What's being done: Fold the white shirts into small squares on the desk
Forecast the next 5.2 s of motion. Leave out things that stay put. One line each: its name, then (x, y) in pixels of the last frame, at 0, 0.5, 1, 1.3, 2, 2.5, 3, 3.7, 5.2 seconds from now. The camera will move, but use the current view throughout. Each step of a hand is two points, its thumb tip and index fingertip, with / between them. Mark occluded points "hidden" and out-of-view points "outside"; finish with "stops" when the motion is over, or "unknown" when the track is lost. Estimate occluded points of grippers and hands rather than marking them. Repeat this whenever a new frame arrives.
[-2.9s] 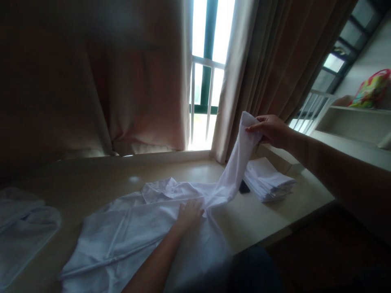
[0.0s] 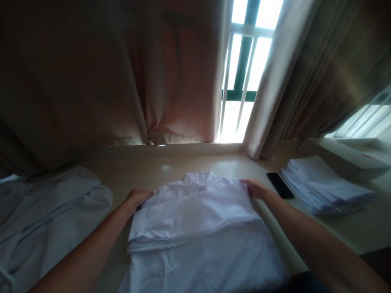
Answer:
white long-sleeved shirt: (199, 234) (200, 235) (198, 233) (198, 221) (201, 225) (201, 232) (201, 234) stops
left hand: (155, 195)/(151, 198) (154, 190)/(151, 192) (176, 184)/(173, 185) (175, 170)/(171, 171) (153, 211)/(147, 205) (134, 242)/(134, 232) (145, 239)/(137, 234) (145, 239)/(138, 235) unknown
right hand: (239, 182)/(240, 184) (241, 180)/(244, 181) (209, 176)/(213, 177) (210, 162)/(211, 162) (279, 193)/(286, 187) (279, 193)/(288, 186) (282, 194)/(293, 190) (282, 196)/(288, 192) (257, 218)/(254, 207)

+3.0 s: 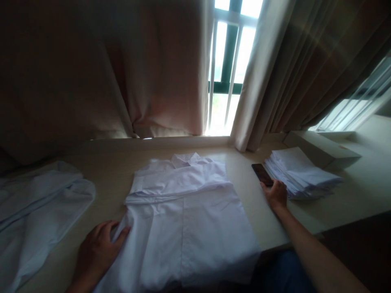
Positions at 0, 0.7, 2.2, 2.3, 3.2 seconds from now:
white long-sleeved shirt: (183, 221) (184, 221) (183, 224) (183, 224) (188, 214)
right hand: (262, 183)/(273, 179) (263, 184)/(269, 181) (237, 204)/(235, 195) (231, 201)/(230, 191) (213, 185)/(216, 173)

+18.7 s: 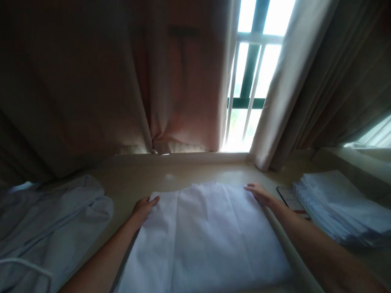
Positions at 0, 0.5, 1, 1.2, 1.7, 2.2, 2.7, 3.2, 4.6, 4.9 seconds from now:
white long-sleeved shirt: (205, 240) (203, 237) (205, 237) (204, 237) (206, 240) (205, 251) (207, 260) (209, 266) hidden hidden
left hand: (161, 197)/(159, 200) (156, 192)/(154, 191) (154, 197)/(151, 196) (135, 236)/(132, 233) outside/(129, 276) outside (130, 280)/(124, 276) unknown
right hand: (245, 186)/(246, 185) (248, 183)/(250, 177) (252, 189)/(255, 183) (268, 214)/(269, 207) (282, 249)/(282, 247) (285, 252)/(285, 257) (284, 250)/(283, 242) (282, 252)/(280, 236) (210, 282)/(215, 247) (239, 271)/(243, 240)

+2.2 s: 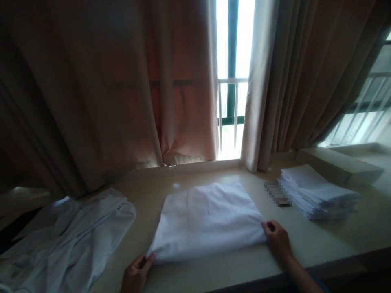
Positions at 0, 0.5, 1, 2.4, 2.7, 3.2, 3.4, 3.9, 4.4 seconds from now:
white long-sleeved shirt: (206, 223) (208, 225) (208, 225) (216, 227) stops
left hand: (155, 254)/(154, 259) (157, 250)/(152, 250) unknown
right hand: (264, 223)/(266, 229) (265, 223)/(266, 219) (262, 223)/(262, 214) (212, 246)/(215, 226) (232, 239)/(236, 221) (244, 237)/(250, 220) (247, 241)/(254, 224) (244, 235)/(248, 220) unknown

